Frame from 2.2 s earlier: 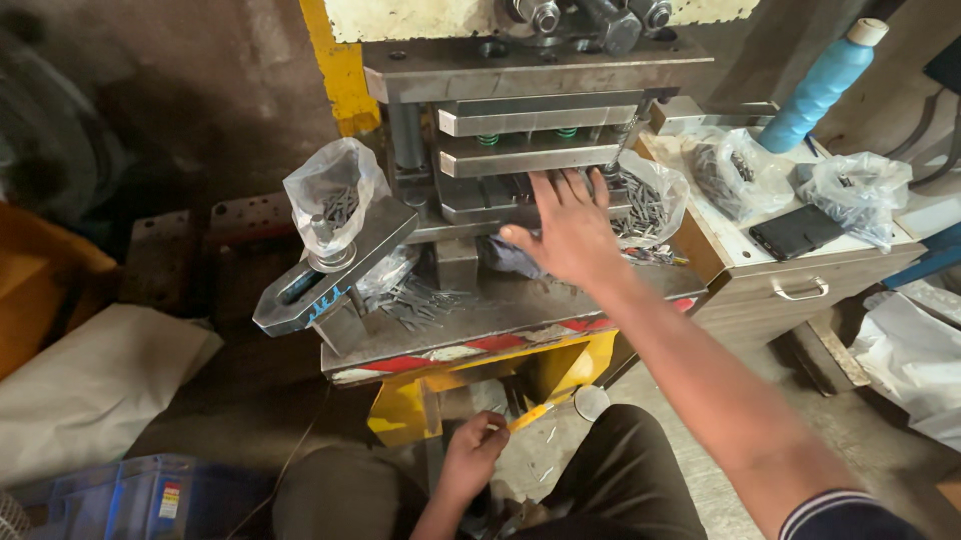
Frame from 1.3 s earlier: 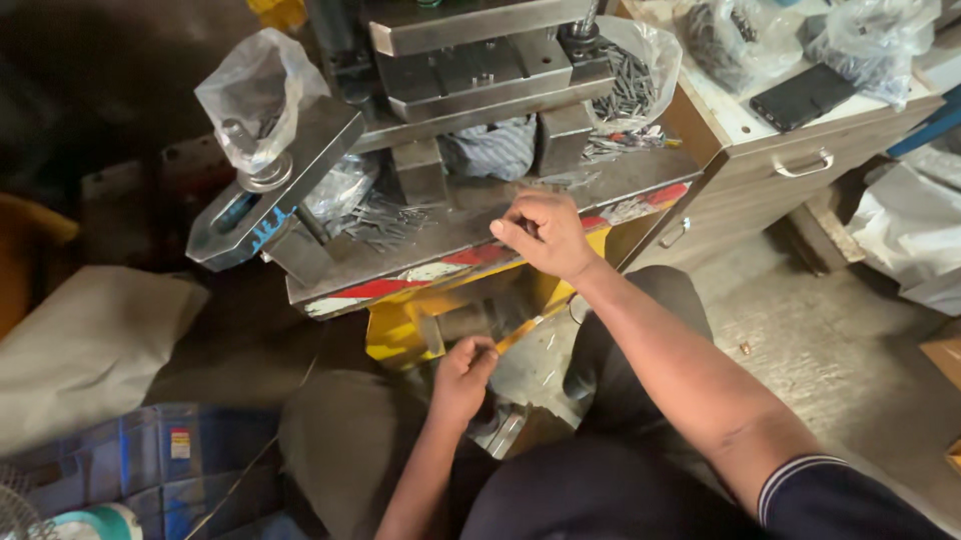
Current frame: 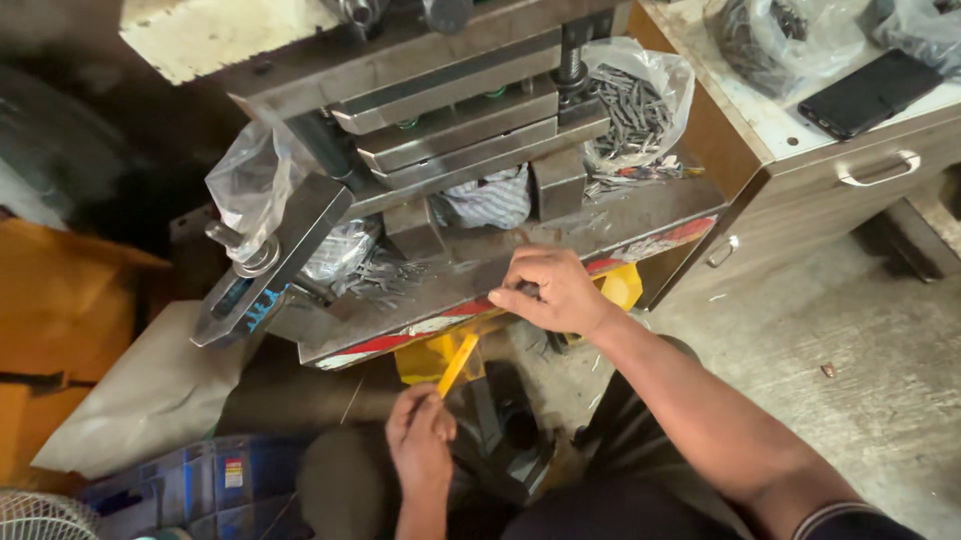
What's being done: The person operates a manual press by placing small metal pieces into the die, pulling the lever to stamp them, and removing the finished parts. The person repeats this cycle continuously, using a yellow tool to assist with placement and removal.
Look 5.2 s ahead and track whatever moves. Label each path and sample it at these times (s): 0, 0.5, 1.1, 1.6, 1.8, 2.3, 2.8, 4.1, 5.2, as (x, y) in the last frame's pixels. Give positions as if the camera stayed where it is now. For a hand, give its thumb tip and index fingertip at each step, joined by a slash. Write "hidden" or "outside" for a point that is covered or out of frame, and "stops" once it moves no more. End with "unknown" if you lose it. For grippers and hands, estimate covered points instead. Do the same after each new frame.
yellow flat tool: (456, 364) (370, 173) (381, 170) (391, 157) (396, 151) (403, 161) (415, 295) (512, 349) (518, 354)
left hand: (436, 398)/(435, 390) (347, 204)/(351, 195) (360, 191)/(361, 185) (374, 188)/(375, 181) (371, 169)/(372, 164) (382, 183)/(378, 180) (391, 335)/(387, 331) (497, 353)/(498, 354) (500, 365)/(503, 361)
right hand: (496, 297)/(513, 294) (501, 294)/(520, 287) (499, 294)/(517, 288) (498, 295)/(511, 287) (497, 294)/(510, 286) (497, 297)/(514, 290) (501, 273)/(502, 262) (278, 173)/(280, 167) (421, 187)/(413, 99)

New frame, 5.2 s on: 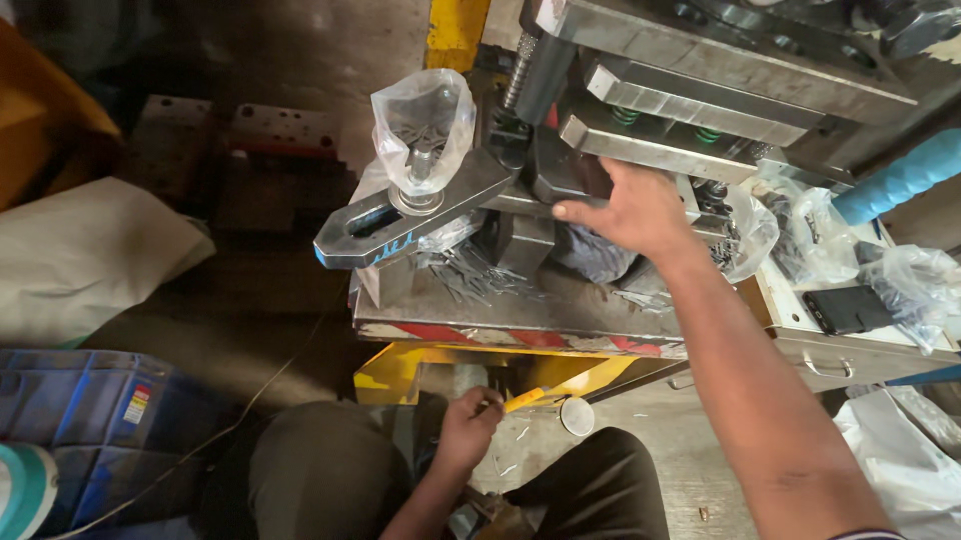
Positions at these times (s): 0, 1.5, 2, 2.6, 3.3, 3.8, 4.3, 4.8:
right hand: (555, 215)/(584, 140) (561, 205)/(590, 129) (561, 211)/(603, 159) (551, 336)/(565, 304) (532, 345)/(547, 317) (596, 310)/(602, 298) (613, 199)/(616, 193) (601, 186)/(617, 158)

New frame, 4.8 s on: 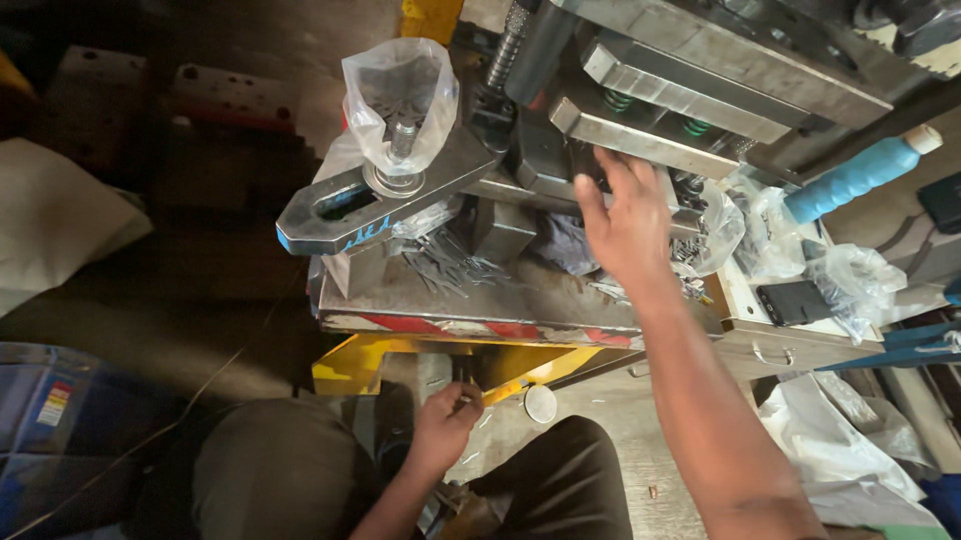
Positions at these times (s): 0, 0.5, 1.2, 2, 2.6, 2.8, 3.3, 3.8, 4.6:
yellow flat tool: (502, 391) (500, 389) (503, 393) (507, 392) (591, 178) (588, 173) (572, 167) (593, 180) (493, 398)
left hand: (482, 400)/(482, 397) (483, 400)/(483, 395) (483, 401)/(482, 397) (481, 402)/(482, 402) (564, 185)/(564, 184) (567, 175)/(571, 175) (549, 168)/(552, 166) (564, 189)/(567, 185) (471, 402)/(473, 398)
right hand: (583, 178)/(599, 150) (557, 158)/(584, 128) (552, 191)/(593, 119) (540, 201)/(586, 120) (558, 318)/(562, 302) (559, 319)/(563, 300) (561, 325)/(567, 307) (560, 327)/(567, 309) (595, 213)/(642, 158)

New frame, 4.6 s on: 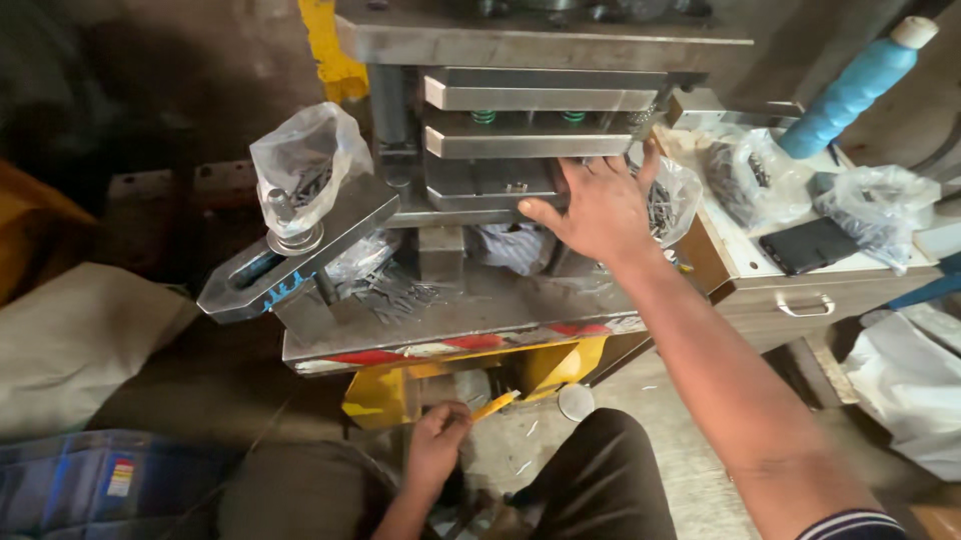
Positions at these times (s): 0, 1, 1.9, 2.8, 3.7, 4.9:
yellow flat tool: (493, 407) (492, 410) (496, 413) (500, 412) (505, 409) (512, 412)
left hand: (471, 414)/(473, 410) (471, 419)/(473, 409) (477, 421)/(478, 415) (483, 419)/(485, 417) (486, 423)/(487, 420) (492, 429)/(492, 427)
right hand: (525, 209)/(559, 144) (704, 198)/(706, 190) (569, 210)/(553, 178) (572, 188)/(568, 177) (531, 181)/(554, 138) (505, 190)/(552, 130)

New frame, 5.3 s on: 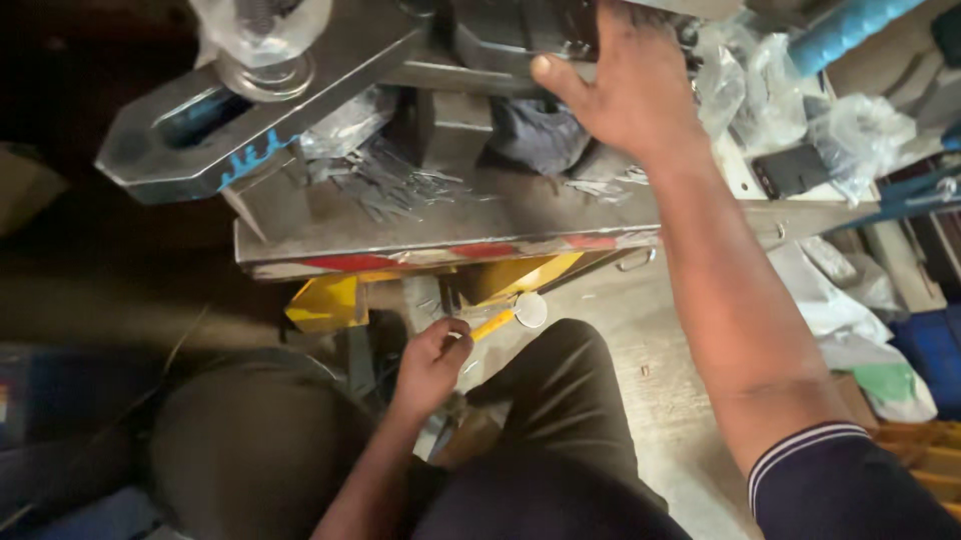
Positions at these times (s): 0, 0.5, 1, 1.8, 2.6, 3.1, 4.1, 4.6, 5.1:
yellow flat tool: (493, 324) (488, 331) (470, 333) (486, 331) (499, 321) (499, 321) (502, 320) (500, 319) (493, 323)
right hand: (540, 70)/outside (575, 210)/(585, 186) (520, 251)/(537, 228) (616, 180)/(609, 163) (555, 33)/outside (556, 51)/outside (568, 79)/outside (563, 91)/outside (560, 228)/(578, 192)

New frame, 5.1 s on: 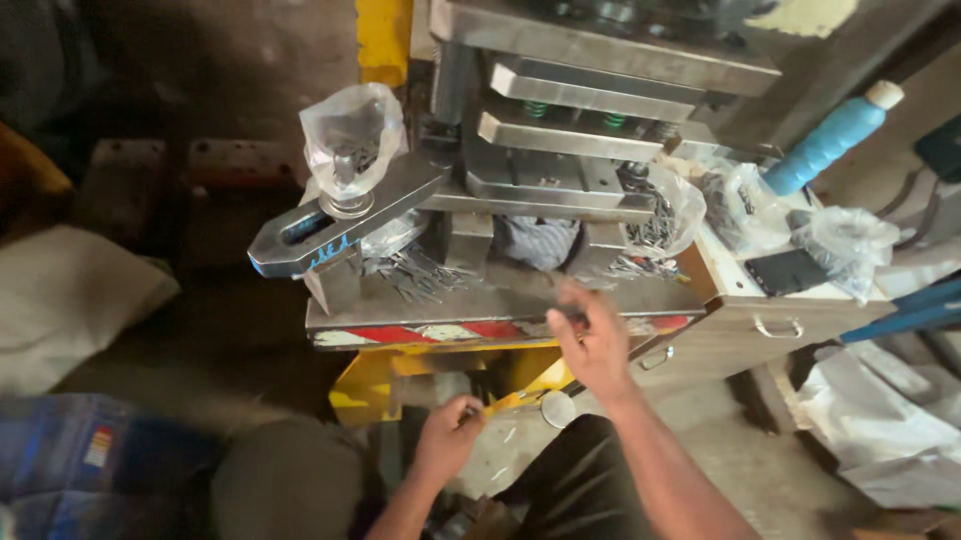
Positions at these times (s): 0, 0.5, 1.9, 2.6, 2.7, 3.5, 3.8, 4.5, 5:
yellow flat tool: (503, 403) (493, 419) (483, 406) (517, 175) (522, 172) (505, 360) (484, 401) (497, 414) (483, 406)
left hand: (487, 414)/(486, 405) (485, 411)/(484, 402) (475, 393)/(469, 390) (491, 179)/(496, 178) (498, 174)/(502, 172) (472, 373)/(473, 364) (469, 401)/(470, 398) (479, 418)/(482, 415) (461, 415)/(466, 414)
right hand: (552, 313)/(566, 284) (538, 297)/(544, 294) (547, 289)/(551, 308) (542, 295)/(558, 319) (544, 296)/(557, 318) (578, 276)/(586, 260) (538, 215)/(580, 150) (783, 219)/(812, 206) (627, 269)/(623, 268)

